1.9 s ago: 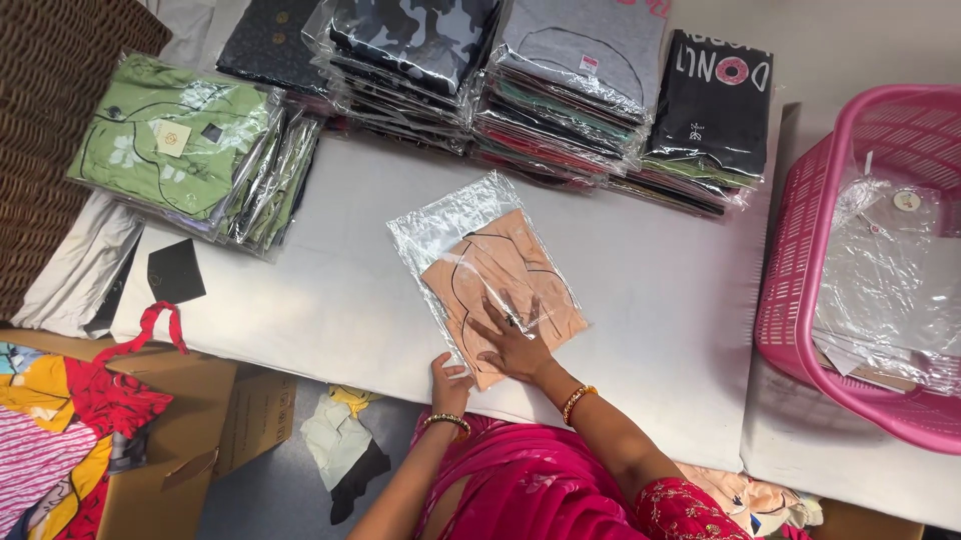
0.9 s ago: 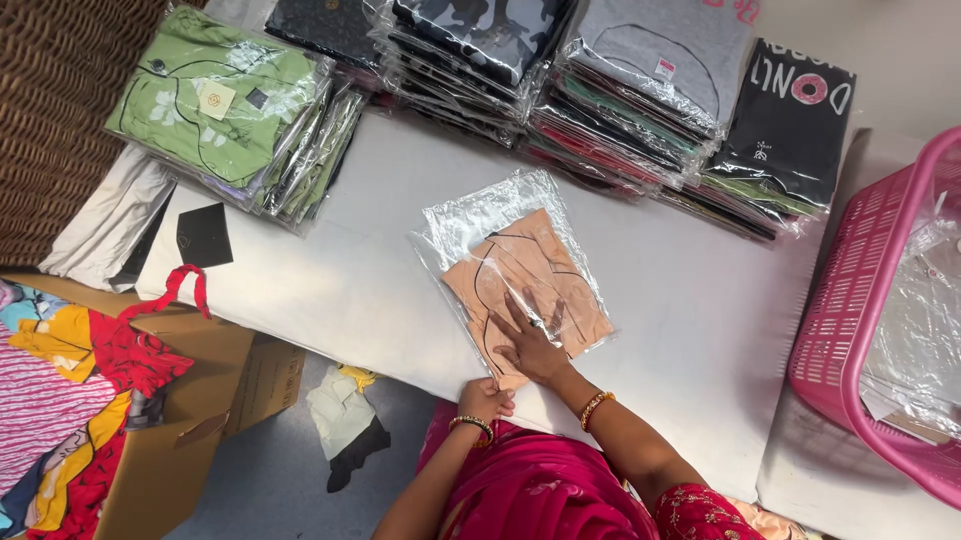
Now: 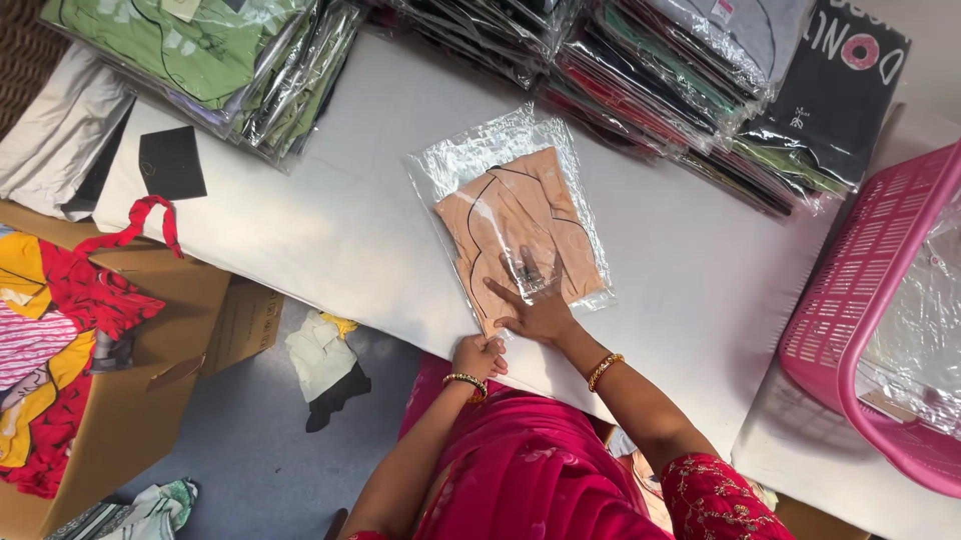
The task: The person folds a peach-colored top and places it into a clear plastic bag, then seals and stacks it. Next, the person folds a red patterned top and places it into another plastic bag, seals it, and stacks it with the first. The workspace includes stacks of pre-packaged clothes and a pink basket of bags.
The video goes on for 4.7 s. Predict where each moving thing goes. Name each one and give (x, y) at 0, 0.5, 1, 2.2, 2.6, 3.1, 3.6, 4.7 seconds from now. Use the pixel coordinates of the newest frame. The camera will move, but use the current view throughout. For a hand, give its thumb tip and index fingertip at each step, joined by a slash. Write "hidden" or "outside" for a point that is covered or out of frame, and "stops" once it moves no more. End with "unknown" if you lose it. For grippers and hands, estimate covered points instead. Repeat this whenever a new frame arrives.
peach top: (518, 240) (492, 244) (491, 226) (467, 242) (470, 242) (468, 235) (467, 241) (480, 236)
clear plastic bag with black outline: (510, 229) (487, 242) (488, 231) (468, 251) (469, 250) (468, 245) (467, 250) (480, 245)
left hand: (499, 340)/(502, 352) (498, 345)/(500, 360) (496, 348)/(500, 361) (464, 380)/(462, 392) (459, 382)/(460, 391) (430, 322)/(433, 315) (420, 357)/(437, 327) (423, 313)/(422, 317)
right hand: (492, 325)/(485, 279) (479, 331)/(469, 286) (460, 287)/(458, 238) (478, 288)/(485, 248) (473, 274)/(480, 232) (578, 323)/(563, 308) (573, 319)/(546, 301) (566, 291)/(566, 294)

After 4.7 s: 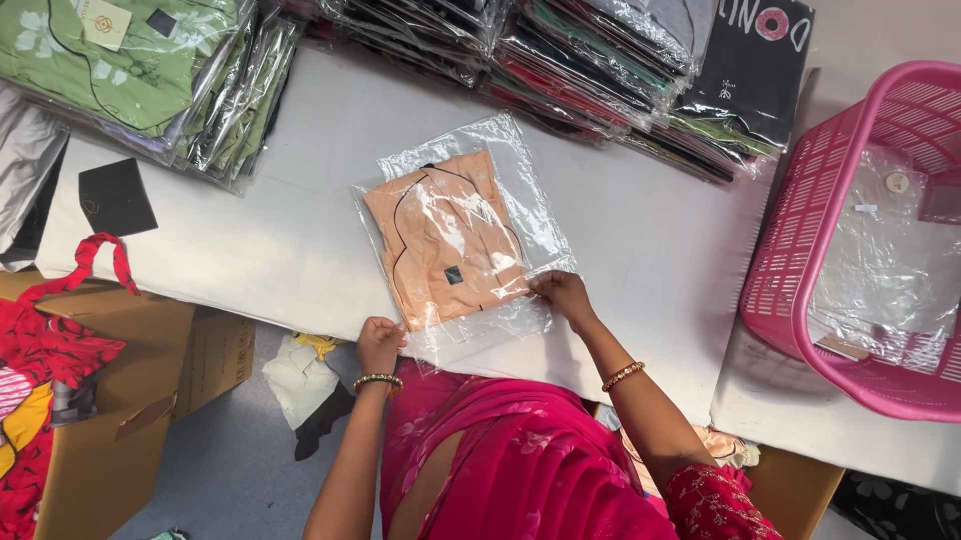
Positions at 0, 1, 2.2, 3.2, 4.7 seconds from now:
peach top: (446, 240) (445, 233) (447, 241) (463, 256) (171, 65)
clear plastic bag with black outline: (447, 249) (445, 236) (447, 242) (463, 257) (176, 68)
left hand: (399, 322)/(398, 326) (406, 326)/(398, 329) (409, 326)/(407, 333) (430, 324)/(412, 309) (201, 158)/(149, 148)
right hand: (535, 283)/(535, 287) (539, 270)/(554, 256) (535, 276)/(542, 292) (531, 293)/(536, 286) (238, 18)/outside

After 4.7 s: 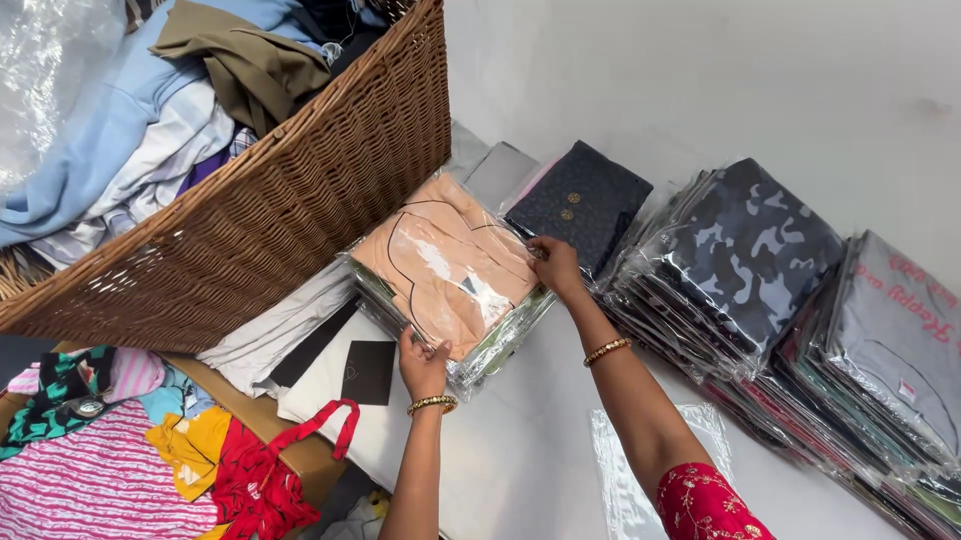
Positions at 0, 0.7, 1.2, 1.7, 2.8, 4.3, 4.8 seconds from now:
peach top: (447, 262) (429, 254) stops
clear plastic bag with black outline: (447, 264) (429, 256) stops
clear plastic bag: (646, 472) (651, 490) (641, 501) (636, 510) (661, 522) (680, 489) (680, 489)
red patterned top: (258, 488) (258, 488) (258, 488) (258, 488) (258, 488) outside (613, 495)
left hand: (450, 344)/(413, 322) (548, 519)/(536, 486) (596, 538)/(586, 500) outside/(590, 512) (388, 498)/(394, 485) outside outside
right hand: (528, 259)/(528, 241) outside/(692, 523) outside outside outside outside/(578, 537) outside/(779, 532)

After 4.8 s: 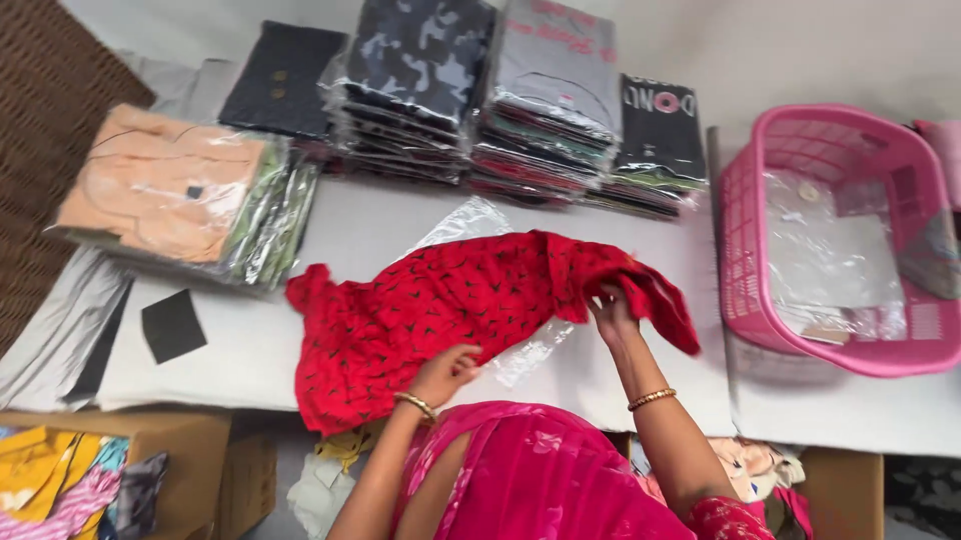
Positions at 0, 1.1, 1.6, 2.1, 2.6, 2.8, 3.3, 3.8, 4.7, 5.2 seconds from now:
red patterned top: (466, 307) (501, 295) (598, 278) (515, 287) (513, 290) (517, 286) (515, 242) (487, 216) (585, 234) (510, 299)
left hand: (477, 373)/(479, 353) (426, 318)/(421, 310) (586, 304)/(558, 223) (393, 342)/(396, 313) (518, 317)/(531, 287) (521, 319)/(555, 282) (470, 162)/(476, 163) (299, 97)/(298, 99) (315, 182)/(314, 181) (326, 372)/(324, 348)
right hand: (604, 286)/(607, 274) (642, 267)/(653, 242) (618, 345)/(602, 301) (599, 320)/(603, 300) (566, 326)/(577, 310) (547, 341)/(557, 323) (566, 309)/(563, 277) (633, 296)/(641, 262) (859, 281)/(864, 275) (681, 393)/(674, 383)

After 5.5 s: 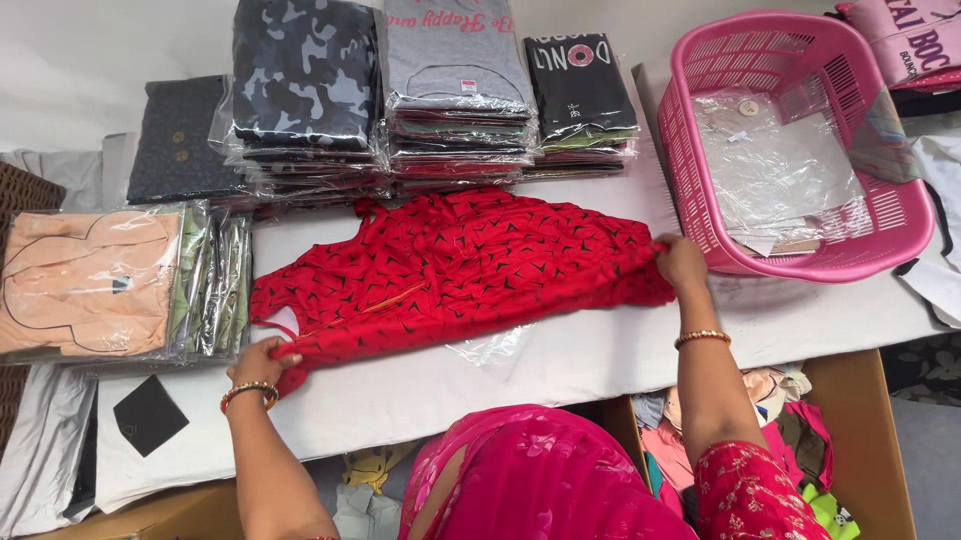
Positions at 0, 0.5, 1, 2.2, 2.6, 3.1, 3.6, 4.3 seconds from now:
red patterned top: (458, 274) (456, 269) (452, 269) (469, 277) (468, 282) (477, 285) (488, 285) (495, 275)
left hand: (306, 365)/(293, 353) (332, 348)/(329, 357) (308, 313)/(311, 313) (305, 341)/(307, 352) (303, 376)/(272, 381) (453, 344)/(451, 325) (439, 341)/(434, 325) (439, 367)/(424, 318)
right hand: (660, 252)/(653, 241) (648, 281)/(662, 286) (635, 253)/(629, 260) (647, 316)/(648, 316) (656, 317)/(675, 305) (611, 268)/(597, 239) (633, 222)/(630, 218) (664, 303)/(645, 280)

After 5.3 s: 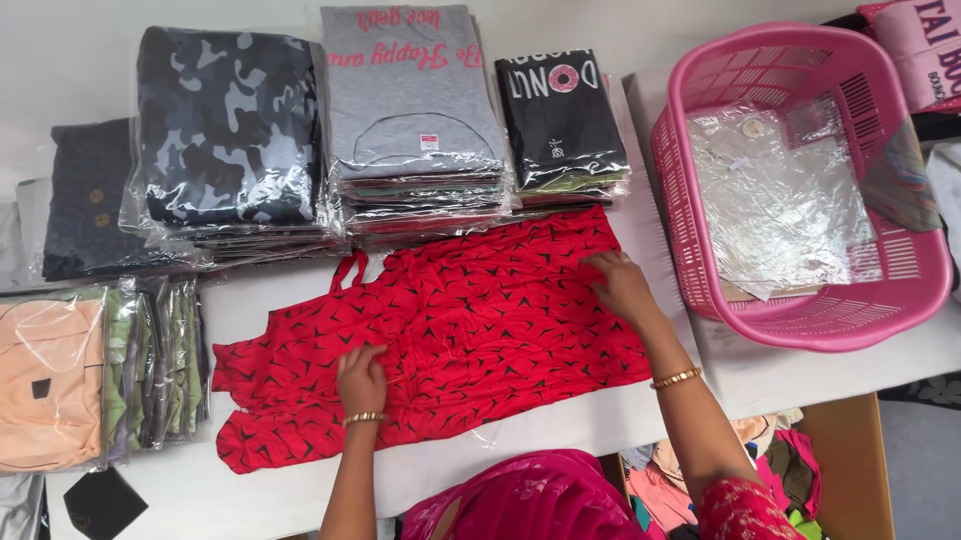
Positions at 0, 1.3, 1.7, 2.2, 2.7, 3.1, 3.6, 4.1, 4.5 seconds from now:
red patterned top: (443, 337) (443, 329) (437, 353) (461, 344) (439, 341) (435, 343) (423, 355) (429, 362) (428, 363)
left hand: (376, 364)/(383, 348) (308, 280)/(315, 264) (359, 357)/(362, 348) (443, 386)/(439, 355) (399, 288)/(388, 253) (387, 303)/(392, 291) (370, 345)/(384, 338) (377, 361)/(384, 332) (359, 363)/(378, 336)
right hand: (596, 287)/(585, 258) (429, 295)/(416, 289) (461, 360)/(464, 347) (511, 334)/(515, 320) (565, 229)/(552, 212) (570, 244)/(557, 224) (638, 298)/(640, 296) (607, 326)/(599, 300) (643, 316)/(639, 305)

